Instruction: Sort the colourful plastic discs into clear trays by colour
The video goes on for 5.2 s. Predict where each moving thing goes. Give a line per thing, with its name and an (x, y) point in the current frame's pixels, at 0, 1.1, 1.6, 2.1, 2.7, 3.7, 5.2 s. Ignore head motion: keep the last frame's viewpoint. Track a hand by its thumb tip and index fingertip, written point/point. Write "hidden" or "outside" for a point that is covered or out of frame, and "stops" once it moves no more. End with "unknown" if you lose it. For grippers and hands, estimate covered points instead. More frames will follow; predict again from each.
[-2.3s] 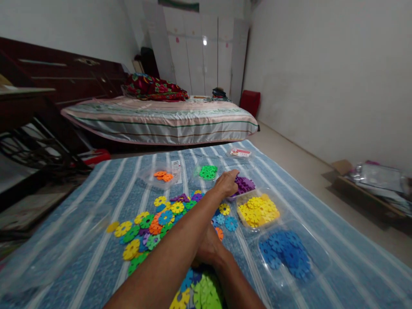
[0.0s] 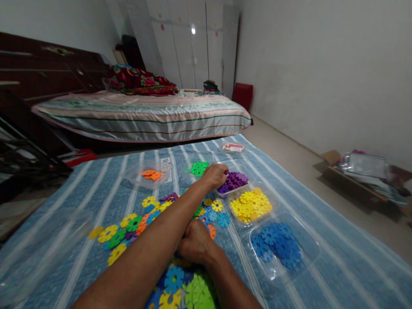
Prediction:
left hand: (223, 178)/(227, 177) (229, 180)/(233, 178) (236, 192)/(238, 190) unknown
right hand: (167, 247)/(166, 248) (163, 242)/(164, 243) (179, 248)/(182, 251) (174, 247)/(175, 248) (200, 213)/(203, 213) (205, 218)/(203, 218) (211, 235)/(210, 235)

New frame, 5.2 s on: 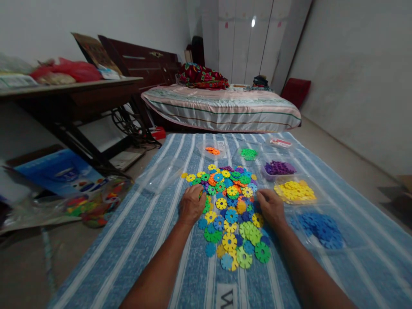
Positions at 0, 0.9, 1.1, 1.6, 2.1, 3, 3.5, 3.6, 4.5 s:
light purple flower disc: hidden hidden (205, 187) (204, 182) (254, 164) hidden hidden hidden hidden
left hand: (204, 193)/(205, 189) (205, 189)/(206, 190) (208, 189)/(208, 189) (202, 183)/(201, 186) (252, 165)/(248, 163) (202, 174)/(201, 174) (201, 184)/(203, 181) (201, 185)/(204, 181) (201, 185)/(203, 186)

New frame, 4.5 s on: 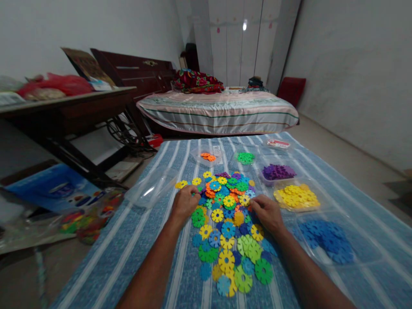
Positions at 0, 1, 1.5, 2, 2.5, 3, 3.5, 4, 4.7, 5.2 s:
dark purple flower disc: (194, 192) (268, 163) hidden hidden hidden hidden hidden hidden hidden hidden
dark purple flower disc: (223, 175) (223, 175) (223, 175) (223, 175) (226, 173) (228, 170) (273, 165) hidden hidden hidden
left hand: (196, 196)/(199, 197) (263, 159)/(263, 162) unknown

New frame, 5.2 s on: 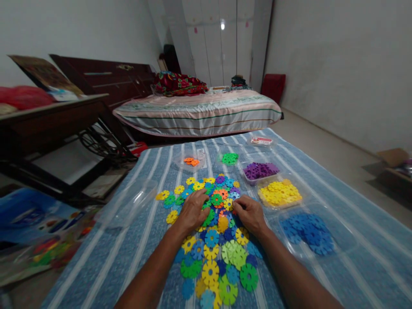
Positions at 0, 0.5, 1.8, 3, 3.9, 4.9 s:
left hand: (207, 209)/(209, 202) (212, 191)/(211, 193) (217, 184)/(220, 182) (247, 160)/(248, 162) (238, 174)/(240, 175) (234, 196)/(233, 193)

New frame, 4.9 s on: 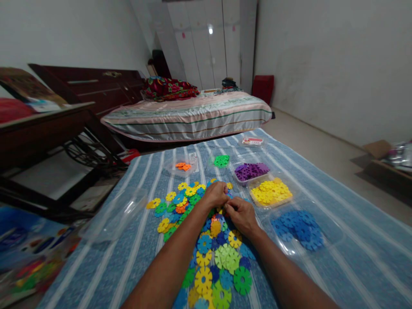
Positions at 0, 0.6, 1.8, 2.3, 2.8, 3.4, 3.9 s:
light purple flower disc: hidden (225, 196) (240, 168) (249, 167) stops
left hand: (227, 199)/(226, 196) (226, 195)/(224, 194) (240, 162)/(235, 161) (208, 198)/(209, 198) (196, 232)/(196, 227) (190, 238)/(192, 237) (190, 239)/(191, 242)

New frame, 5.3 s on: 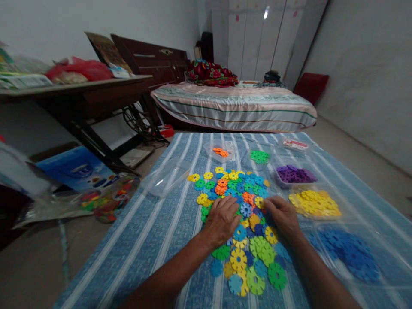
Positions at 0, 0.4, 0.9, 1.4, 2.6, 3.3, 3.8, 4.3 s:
left hand: (240, 217)/(242, 210) (231, 211)/(234, 211) (229, 209)/(228, 212) (239, 218)/(238, 212) (227, 204)/(229, 202) (224, 205)/(226, 200) (227, 209)/(229, 202) (227, 203)/(228, 207)

